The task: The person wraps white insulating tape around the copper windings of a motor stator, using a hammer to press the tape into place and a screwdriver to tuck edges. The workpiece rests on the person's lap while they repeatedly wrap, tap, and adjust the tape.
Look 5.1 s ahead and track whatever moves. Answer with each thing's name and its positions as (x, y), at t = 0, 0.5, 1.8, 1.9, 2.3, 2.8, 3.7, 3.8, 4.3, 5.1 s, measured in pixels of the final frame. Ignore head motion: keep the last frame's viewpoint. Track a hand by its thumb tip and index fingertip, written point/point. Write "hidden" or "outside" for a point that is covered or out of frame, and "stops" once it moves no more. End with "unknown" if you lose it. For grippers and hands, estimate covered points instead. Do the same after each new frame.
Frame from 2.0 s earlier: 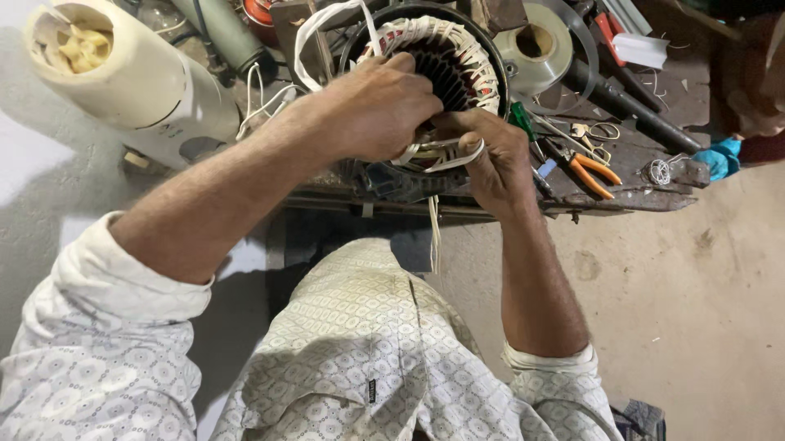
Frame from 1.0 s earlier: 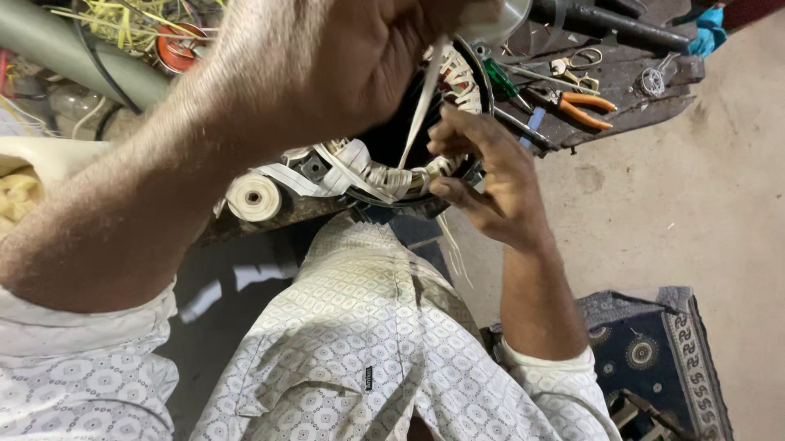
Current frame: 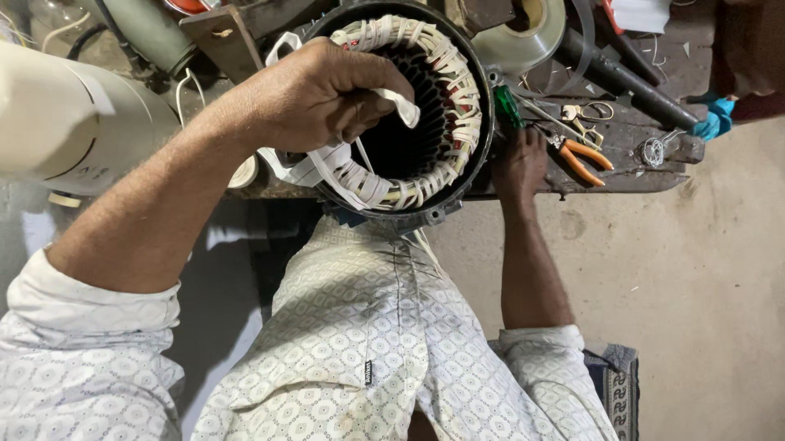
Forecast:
white insulating tape strip: (395, 105) (424, 82) (406, 62) (410, 60) (417, 76) (414, 73) (408, 32) (402, 34) (357, 290) (424, 293)
small metal hammer with red tip: (502, 190) (478, 225) (485, 233) (573, 190) (543, 144) (525, 234) (519, 231) (511, 211) (499, 174) (499, 174)
left hand: (379, 104)/(407, 104) (390, 80)/(425, 74) (381, 63)/(404, 49) (380, 63)/(404, 44) (387, 88)/(409, 51) (387, 73)/(407, 48) (388, 37)/(408, 42) (370, 41)/(398, 42) (471, 386)/(544, 392) (338, 183)/(338, 174)
right hand: (497, 132)/(507, 122) (499, 242)/(503, 229) (517, 254)/(516, 265) (543, 231)/(534, 244) (532, 198)/(538, 198) (525, 229)/(533, 236) (505, 169)/(510, 168) (496, 158)/(501, 153) (380, 175)/(379, 173) (421, 171)/(408, 181)

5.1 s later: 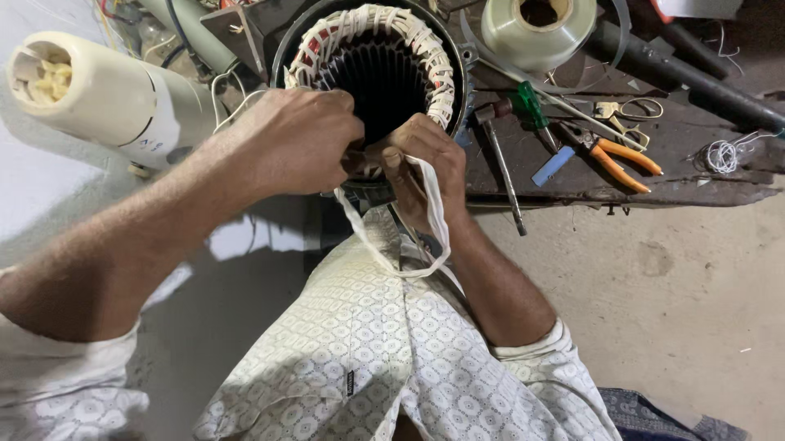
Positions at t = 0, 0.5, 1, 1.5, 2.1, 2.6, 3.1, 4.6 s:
white insulating tape strip: (399, 272) (407, 274) (411, 260) (417, 258) (403, 264) (374, 259) (385, 272) (361, 164)
left hand: (332, 163)/(335, 156) (333, 146)/(327, 142) (333, 152)/(325, 142) (317, 154)/(300, 145) (333, 157)/(332, 141) (286, 192)/(280, 170) (371, 103)/(362, 116) (391, 100)/(380, 105)
right hand: (381, 139)/(375, 152) (374, 140)/(382, 151) (378, 134)/(375, 149) (371, 137)/(373, 144) (374, 134)/(380, 143) (389, 133)/(386, 138) (410, 119)/(407, 121) (344, 193)/(387, 123)

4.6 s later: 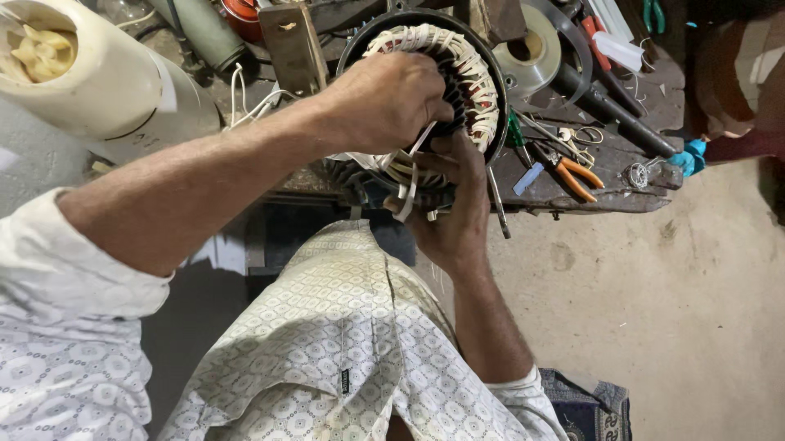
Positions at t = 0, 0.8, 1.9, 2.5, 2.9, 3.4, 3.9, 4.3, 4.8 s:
white insulating tape strip: (412, 172) (386, 152) (379, 141) (387, 137) (334, 87) (346, 207) (365, 222) (356, 200) (342, 171)
small metal hammer with red tip: (495, 196) (491, 179) (495, 252) (465, 315) (500, 251) (597, 177) (507, 237) (592, 237) (492, 200)
left hand: (449, 114)/(427, 117) (403, 187)/(382, 184) (410, 119)/(385, 145) (392, 111)/(370, 141) (465, 129)/(434, 148) (374, 302)/(368, 278) (351, 294)/(352, 271) (366, 290)/(356, 256) (410, 259)/(381, 244)
right hand: (387, 199)/(461, 136) (487, 182)/(496, 175) (475, 281)/(469, 286) (467, 315)/(470, 318) (505, 289)/(491, 299) (534, 230)/(529, 257) (554, 254)/(563, 283) (576, 272)/(570, 285) (522, 172)/(527, 165)

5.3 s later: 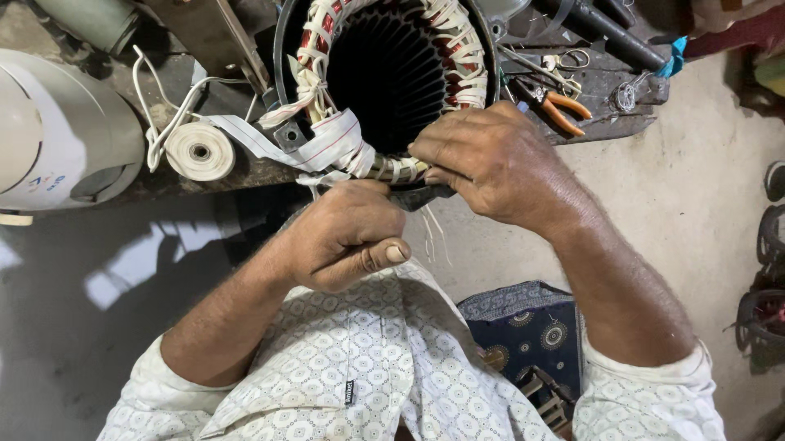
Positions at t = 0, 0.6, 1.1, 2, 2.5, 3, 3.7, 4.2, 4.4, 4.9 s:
white insulating tape strip: (321, 180) (320, 189) (380, 240) (384, 296) (379, 292) (395, 285) (169, 66) (400, 154) (376, 135) (367, 172)
left hand: (400, 254)/(364, 258) (405, 256)/(382, 256) (416, 379)/(384, 350) (350, 125)/(343, 122) (305, 122)/(286, 134) (383, 147)/(347, 98) outside (384, 108)/(376, 86) (350, 108)/(345, 107) (397, 104)/(374, 81)
right hand: (431, 184)/(417, 152) (458, 149)/(453, 120) (372, 232)/(375, 209) (370, 228)/(364, 222) (371, 235)/(368, 229) (378, 232)/(373, 226) (380, 234)/(382, 225) (413, 137)/(402, 138) (392, 110)/(381, 108) (367, 174)/(360, 166)

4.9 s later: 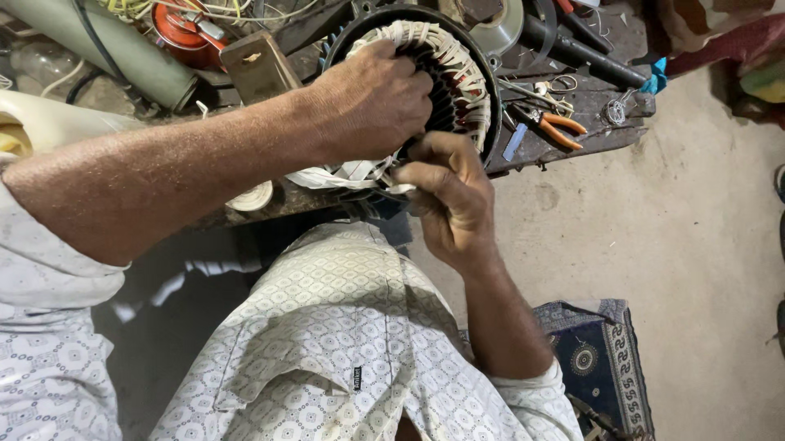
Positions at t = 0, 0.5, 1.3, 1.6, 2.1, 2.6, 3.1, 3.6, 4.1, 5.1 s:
white insulating tape strip: (395, 186) (402, 164) (413, 128) (440, 138) (443, 139) (462, 87) (463, 78) (488, 257) (407, 285) (397, 296)
small metal hammer with red tip: hidden hidden (486, 167) (473, 204) (448, 278) (402, 274) (418, 264) (532, 184) (455, 192) (577, 146)
right hand: (397, 185)/(392, 177) (396, 211)/(405, 193) (490, 142)/(501, 128) (488, 146)/(485, 145) (442, 288)/(429, 285) (415, 286)/(415, 289) (444, 288)/(436, 291) (538, 230)/(512, 234) (504, 206)/(499, 238) (580, 185)/(579, 205)

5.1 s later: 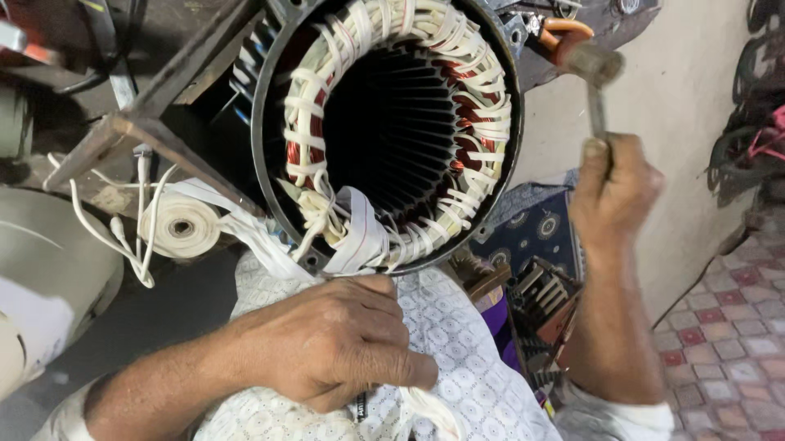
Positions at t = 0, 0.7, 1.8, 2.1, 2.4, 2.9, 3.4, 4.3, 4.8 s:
white insulating tape strip: (429, 410) (408, 328) (441, 349) (441, 363) (438, 368) (440, 367) (357, 341) (468, 347) (401, 331)
small metal hammer with red tip: (595, 92) (504, 123) stops
green-handled screwdriver: (479, 7) (479, 7) (566, 236) (566, 238) (553, 242) (539, 188) (637, 95) (554, 104) (554, 104)
left hand: (392, 373)/(433, 375) (396, 326)/(424, 318) (407, 353)/(436, 330) (411, 362)/(440, 339) (407, 364)/(435, 341) (410, 360)/(437, 341) (362, 350)/(372, 316) outside (352, 253)/(355, 196)
right hand: (594, 144)/(589, 163) outside (521, 235)/(626, 234) (526, 230)/(629, 225) (507, 236)/(596, 229) (481, 195)/(550, 161) (608, 80)/(667, 74) (402, 245)/(402, 236) (434, 220)/(438, 220)

